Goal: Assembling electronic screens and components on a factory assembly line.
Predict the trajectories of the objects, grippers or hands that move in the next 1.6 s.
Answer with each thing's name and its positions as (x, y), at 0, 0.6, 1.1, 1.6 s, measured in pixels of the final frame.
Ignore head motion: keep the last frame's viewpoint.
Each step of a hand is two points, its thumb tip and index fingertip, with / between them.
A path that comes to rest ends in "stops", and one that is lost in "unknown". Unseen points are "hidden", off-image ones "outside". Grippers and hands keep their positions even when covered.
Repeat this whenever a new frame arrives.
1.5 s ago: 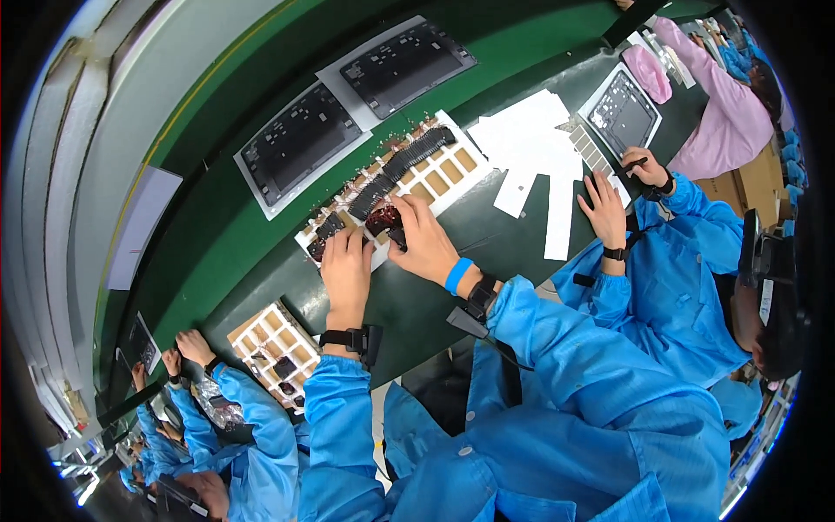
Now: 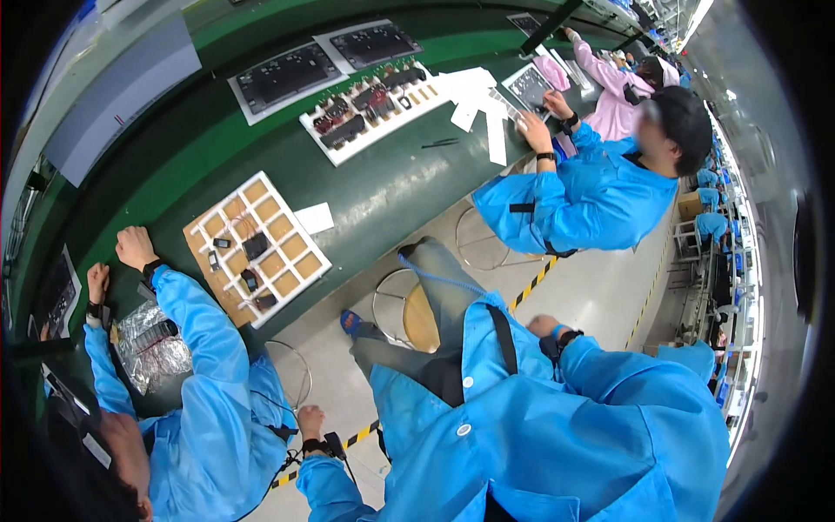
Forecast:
left hand: (316, 418)/(318, 420) (360, 371)/(360, 370) (408, 353)/(403, 350) (387, 409)/(389, 412)
right hand: (516, 326)/(522, 327) (431, 260)/(431, 259) (391, 249)/(389, 233) (385, 200)/(379, 203)

